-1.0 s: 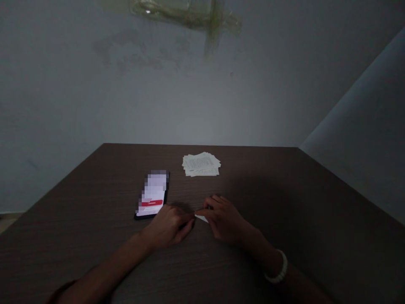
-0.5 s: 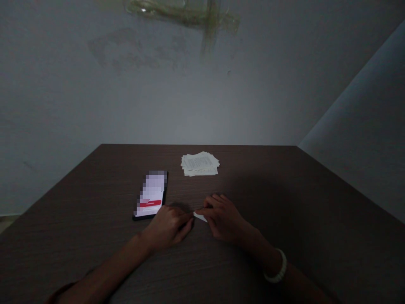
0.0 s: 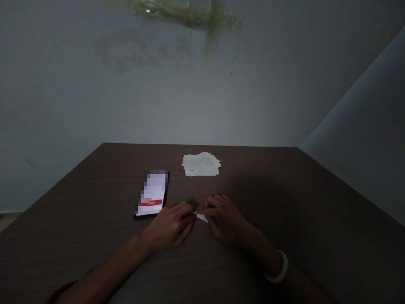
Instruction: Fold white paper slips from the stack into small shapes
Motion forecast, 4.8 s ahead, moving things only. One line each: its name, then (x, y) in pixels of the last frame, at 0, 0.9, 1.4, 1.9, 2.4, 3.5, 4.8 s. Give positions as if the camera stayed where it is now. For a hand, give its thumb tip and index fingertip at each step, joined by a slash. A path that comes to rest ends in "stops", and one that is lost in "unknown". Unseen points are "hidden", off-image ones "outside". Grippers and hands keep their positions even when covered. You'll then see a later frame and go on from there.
left hand: (192, 221)/(195, 222) (194, 225)/(194, 225) (193, 223)/(195, 220) (200, 237)/(202, 213) (196, 228)/(202, 220) (189, 218)/(202, 209) (194, 215)/(195, 221)
right hand: (207, 216)/(199, 217) (207, 217)/(199, 215) (211, 215)/(206, 212) (211, 218)/(207, 215) (210, 216)/(204, 208) (214, 210)/(212, 209) (204, 221)/(208, 217)

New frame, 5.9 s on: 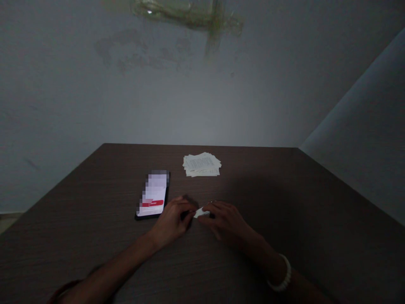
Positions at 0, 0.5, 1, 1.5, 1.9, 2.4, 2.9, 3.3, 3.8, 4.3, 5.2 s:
left hand: (195, 212)/(198, 215) (193, 212)/(196, 216) (188, 220)/(192, 221) (186, 219)/(187, 223) (186, 221)/(196, 216) (186, 220)/(192, 219) (188, 222)/(195, 219) (186, 223)/(195, 221) (186, 221)/(195, 220) (185, 222)/(192, 220) (192, 216)/(196, 214)
right hand: (209, 222)/(199, 220) (209, 223)/(199, 220) (207, 223)/(198, 220) (207, 223)/(198, 220) (207, 223)/(199, 221) (207, 222)/(198, 220) (208, 222)/(197, 220) (209, 223)/(198, 221) (212, 226)/(196, 221) (209, 225)/(196, 221) (213, 215)/(206, 206)

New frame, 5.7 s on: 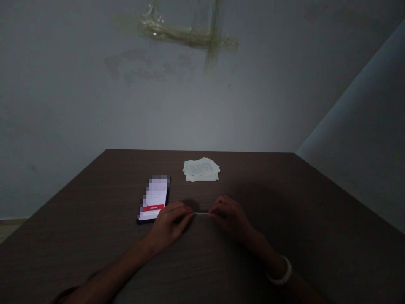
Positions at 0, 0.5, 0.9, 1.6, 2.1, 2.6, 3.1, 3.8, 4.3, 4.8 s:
left hand: (191, 215)/(193, 219) (190, 214)/(193, 214) (190, 211)/(192, 212) (191, 213)/(195, 211) (189, 214)/(194, 208) (189, 213)/(194, 204) (193, 214)/(198, 209) (194, 218)/(200, 216) (193, 222)/(196, 224) (195, 223)/(197, 217)
right hand: (210, 215)/(210, 216) (211, 214)/(208, 214) (211, 212)/(207, 211) (211, 214)/(206, 210) (208, 219)/(202, 206) (204, 223)/(198, 206) (200, 224)/(197, 211) (208, 219)/(203, 216) (210, 219)/(202, 219) (208, 222)/(200, 221)

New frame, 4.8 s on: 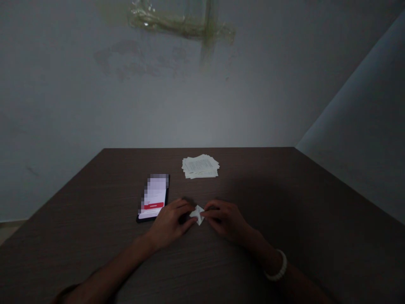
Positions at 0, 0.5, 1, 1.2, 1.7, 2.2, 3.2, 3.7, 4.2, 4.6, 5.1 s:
folded white paper slip: (198, 215) (199, 215) (201, 218) (202, 213) (202, 208) (201, 214) (204, 218) (203, 220) (201, 221) (201, 222) (199, 219)
left hand: (195, 219)/(197, 213) (197, 222)/(199, 216) (198, 225)/(204, 213) (197, 223)/(198, 206) (198, 213)/(200, 208) (197, 211)/(200, 215) (202, 219)/(203, 216) (199, 215)/(199, 222) (198, 214)/(201, 220) (198, 215)/(195, 224) (196, 215)/(196, 220)
right hand: (209, 218)/(200, 217) (207, 220)/(200, 216) (206, 217)/(202, 207) (207, 211)/(205, 208) (208, 208)/(206, 207) (206, 213)/(205, 208) (207, 211)/(204, 212) (205, 213)/(202, 214) (203, 215)/(202, 215) (202, 215)/(203, 217) (202, 216)/(201, 213)

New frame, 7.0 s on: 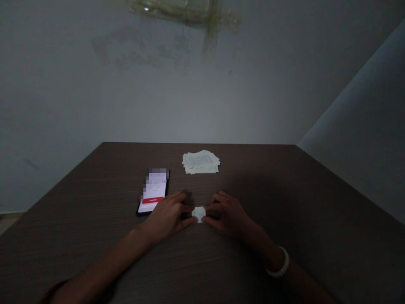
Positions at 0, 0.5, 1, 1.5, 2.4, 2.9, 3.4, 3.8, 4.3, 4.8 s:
left hand: (194, 220)/(195, 211) (195, 220)/(195, 211) (195, 219)/(195, 211) (194, 215)/(194, 210) (196, 214)/(201, 208) (196, 214)/(200, 208) (196, 215)/(200, 210) (197, 216)/(199, 212) (198, 213)/(198, 218) (195, 215)/(197, 216)

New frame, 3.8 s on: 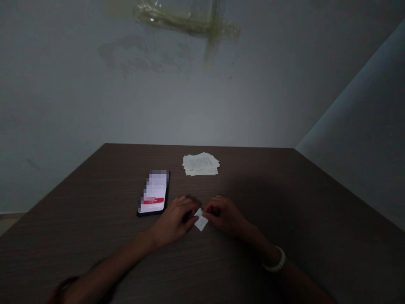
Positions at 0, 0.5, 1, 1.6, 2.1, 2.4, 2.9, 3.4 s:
left hand: (197, 218)/(199, 213) (198, 214)/(198, 219) (195, 216)/(197, 217) (200, 222)/(197, 220) (195, 216)/(195, 220) (193, 217)/(193, 224) (193, 225)/(195, 229) (195, 225)/(198, 221)
right hand: (204, 215)/(206, 216) (203, 219)/(205, 218) (205, 216)/(206, 215) (206, 218)/(206, 219) (205, 217)/(204, 219) (205, 218)/(205, 220) (210, 219)/(203, 222) (212, 221)/(203, 223)

